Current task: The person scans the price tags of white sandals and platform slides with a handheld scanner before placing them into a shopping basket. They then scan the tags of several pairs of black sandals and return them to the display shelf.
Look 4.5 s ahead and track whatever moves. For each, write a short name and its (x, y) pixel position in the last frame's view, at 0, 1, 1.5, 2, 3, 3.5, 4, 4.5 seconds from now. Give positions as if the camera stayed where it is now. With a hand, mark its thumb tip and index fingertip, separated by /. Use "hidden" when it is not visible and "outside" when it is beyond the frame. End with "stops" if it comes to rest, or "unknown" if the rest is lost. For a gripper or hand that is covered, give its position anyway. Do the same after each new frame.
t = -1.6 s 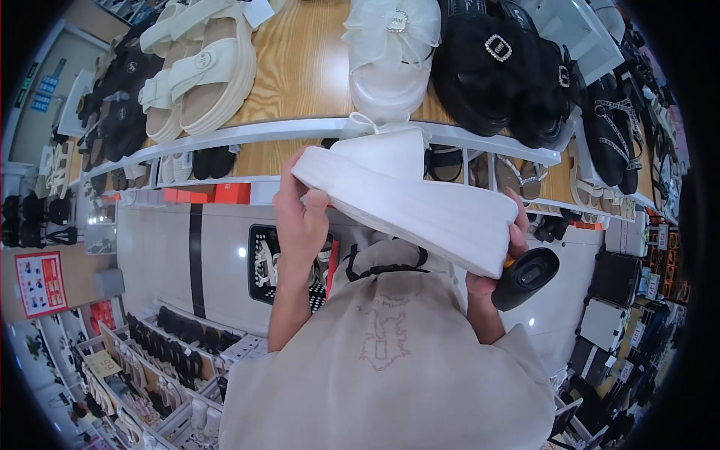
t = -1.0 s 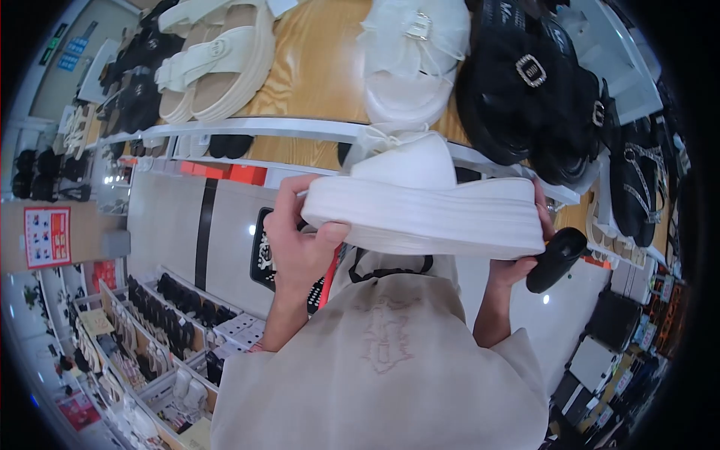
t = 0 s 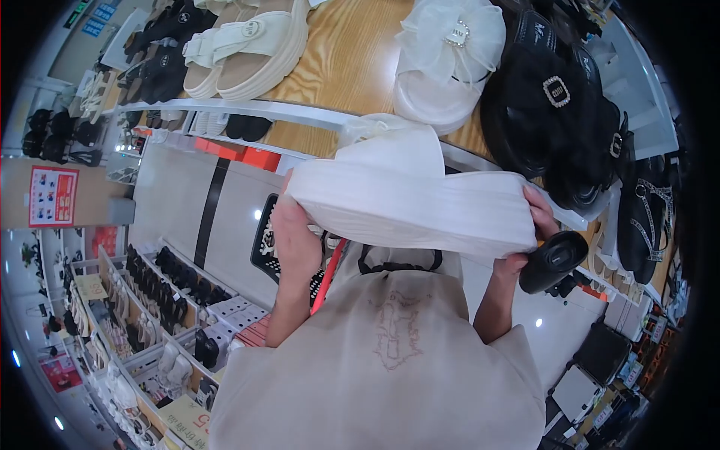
white platform slide with bow: (405, 200) (406, 217) (377, 219) (392, 242) (314, 151) (331, 48) (339, 50) (339, 47)
black handheld barcode scanner: (552, 262) (537, 282) (496, 312) (505, 269) (528, 279) (491, 280) (493, 268) (491, 279)
left hand: (280, 201)/(313, 171) (346, 249)/(316, 189) (286, 258)/(301, 202) (331, 302)/(315, 214) (279, 263)/(319, 228) (308, 108)/(352, 115) (319, 108)/(325, 163) (448, 147)/(398, 79)
right hand: (515, 269)/(535, 204) (499, 253)/(519, 228) (461, 306)/(487, 246) (466, 271)/(473, 257) (494, 286)/(490, 267) (449, 286)/(451, 269) (454, 268)/(456, 262) (449, 281)/(459, 269)

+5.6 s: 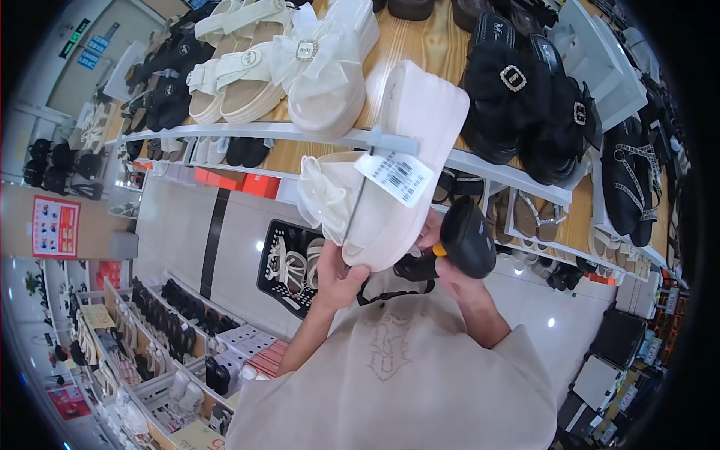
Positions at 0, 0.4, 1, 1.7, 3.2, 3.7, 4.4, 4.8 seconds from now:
white platform slide with bow: (388, 169) (394, 179) (428, 198) (408, 239) (386, 241) (389, 254) (407, 249) (409, 250)
black handheld barcode scanner: (467, 238) (460, 226) (492, 219) hidden (462, 261) (469, 280) (544, 266) (547, 262)
left hand: (366, 270)/(348, 218) (394, 277)/(376, 223) (348, 269)/(345, 194) (381, 220)/(349, 161) (375, 244)/(356, 190) (379, 284)/(368, 216) (359, 284)/(340, 198) (366, 296)/(343, 191)
right hand: (435, 271)/(423, 242) (423, 244)/(433, 207) (480, 248)/(447, 218) (468, 254)/(429, 229) (434, 295)/(430, 231) (442, 315)/(442, 242) (499, 292)/(514, 240) (496, 286)/(520, 248)

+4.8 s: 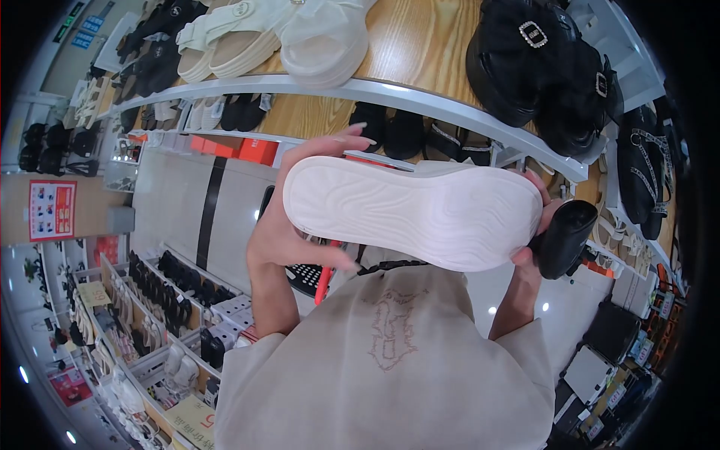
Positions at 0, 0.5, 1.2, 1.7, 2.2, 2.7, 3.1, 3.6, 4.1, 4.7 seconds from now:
white platform slide with bow: (414, 214) (386, 193) (403, 180) (374, 185) (363, 187) (353, 184) (341, 186) (327, 197) (275, 212) (292, 238)
black handheld barcode scanner: (565, 238) (535, 211) (546, 248) (518, 250) (511, 223) (496, 240) (477, 230) (450, 272) (443, 238) (385, 266)
left hand: (363, 263)/(340, 138) (329, 229)/(289, 158) (342, 197)/(303, 149) (381, 209)/(324, 140) (370, 220)/(306, 162) (395, 238)/(362, 184) (369, 231)/(343, 182) (277, 216)/(329, 177) (246, 201)/(324, 181) (255, 226)/(323, 210)
right hand: (509, 260)/(535, 220) (478, 216)/(501, 163) (488, 234)/(515, 222) (466, 235)/(491, 220) (475, 238)/(468, 195) (445, 250)/(454, 187) (424, 247)/(430, 172) (407, 264)/(410, 235) (422, 266)/(417, 236) (397, 297)/(390, 266)

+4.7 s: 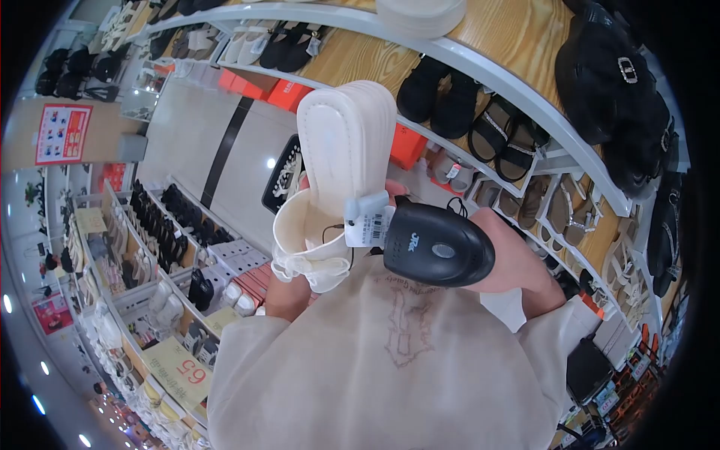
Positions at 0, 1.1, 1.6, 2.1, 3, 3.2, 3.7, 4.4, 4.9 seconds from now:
white platform slide with bow: (420, 13) (420, 13) (420, 13) (420, 13) (289, 84) (248, 200) (247, 285) (309, 196) (281, 188)
white platform slide with bow: (335, 189) (288, 224) (552, 131) (538, 18) (400, 117) (287, 205) (254, 274) (323, 198) (288, 192)
black handheld barcode scanner: (436, 244) (429, 318) (494, 301) (538, 137) (425, 310) (348, 296) (284, 321) (327, 254) (345, 213)
left hand: (295, 166)/(376, 165) (237, 192)/(363, 190) (489, 72)/(493, 97) unknown
right hand: (443, 280)/(441, 245) (385, 340)/(390, 278) (453, 299)/(493, 238) (491, 147)/(532, 93) (413, 267)/(412, 245) (350, 296)/(327, 264) (290, 331)/(281, 308) (324, 269)/(328, 246) (347, 223)/(348, 210)

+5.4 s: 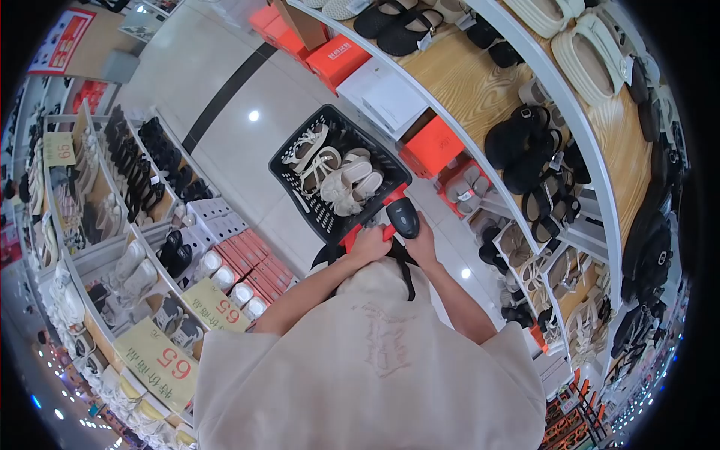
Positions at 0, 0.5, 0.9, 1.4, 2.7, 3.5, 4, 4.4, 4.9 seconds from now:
black handheld barcode scanner: (403, 217) (357, 169) (323, 132) (281, 98) (199, 42) (216, 21) (216, 18) (214, 19) (222, 19)
black shopping basket with red handle: (339, 173) (312, 151) (291, 131) (269, 113) (219, 70) (208, 57) stops
left hand: (390, 238)/(388, 234) (345, 199)/(339, 192) (312, 160)/(305, 161) (270, 125)/(266, 126) (195, 61)/(192, 63) (194, 10)/(197, 3) outside outside outside
right hand: (402, 228)/(408, 218) (356, 182)/(366, 174) (318, 145)/(330, 138) (273, 108)/(284, 105) (195, 48)/(204, 43) (204, 25)/(213, 27) (206, 20)/(210, 23) (204, 21)/(207, 25) (212, 21)/(218, 23)

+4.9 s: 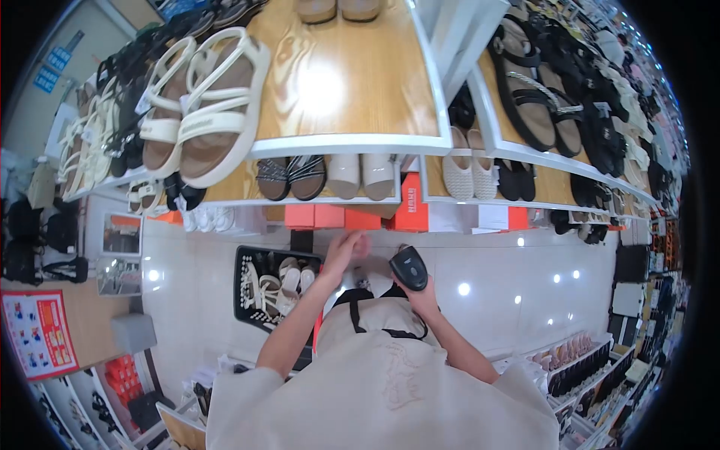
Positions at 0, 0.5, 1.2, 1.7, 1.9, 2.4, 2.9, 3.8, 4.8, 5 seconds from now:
black handheld barcode scanner: (408, 268) (454, 266) (508, 239) (536, 227) (547, 221) (564, 225) (559, 230) (523, 241) (531, 261) (534, 258)
black sandal with rhinestone strap: (522, 88) (522, 88) (497, 82) (506, 129) (511, 172) (501, 191) (502, 192) (457, 217) (453, 207) (450, 207)
left hand: (357, 232)/(365, 235) (427, 249)/(428, 245) (538, 110)/(523, 77) (540, 162)/(540, 131) (532, 227)/(539, 194) (536, 236)/(538, 211) (541, 236)/(544, 218) (486, 248)/(469, 221) (501, 242)/(466, 210) (498, 242)/(462, 213)
right hand: (398, 277)/(401, 274) (439, 270)/(442, 265) (499, 248)/(500, 243) (525, 235)/(524, 229) (531, 233)/(530, 220) (549, 244)/(544, 209) (542, 249)/(540, 217) (504, 266)/(499, 234) (514, 271)/(509, 240) (515, 269)/(511, 238)

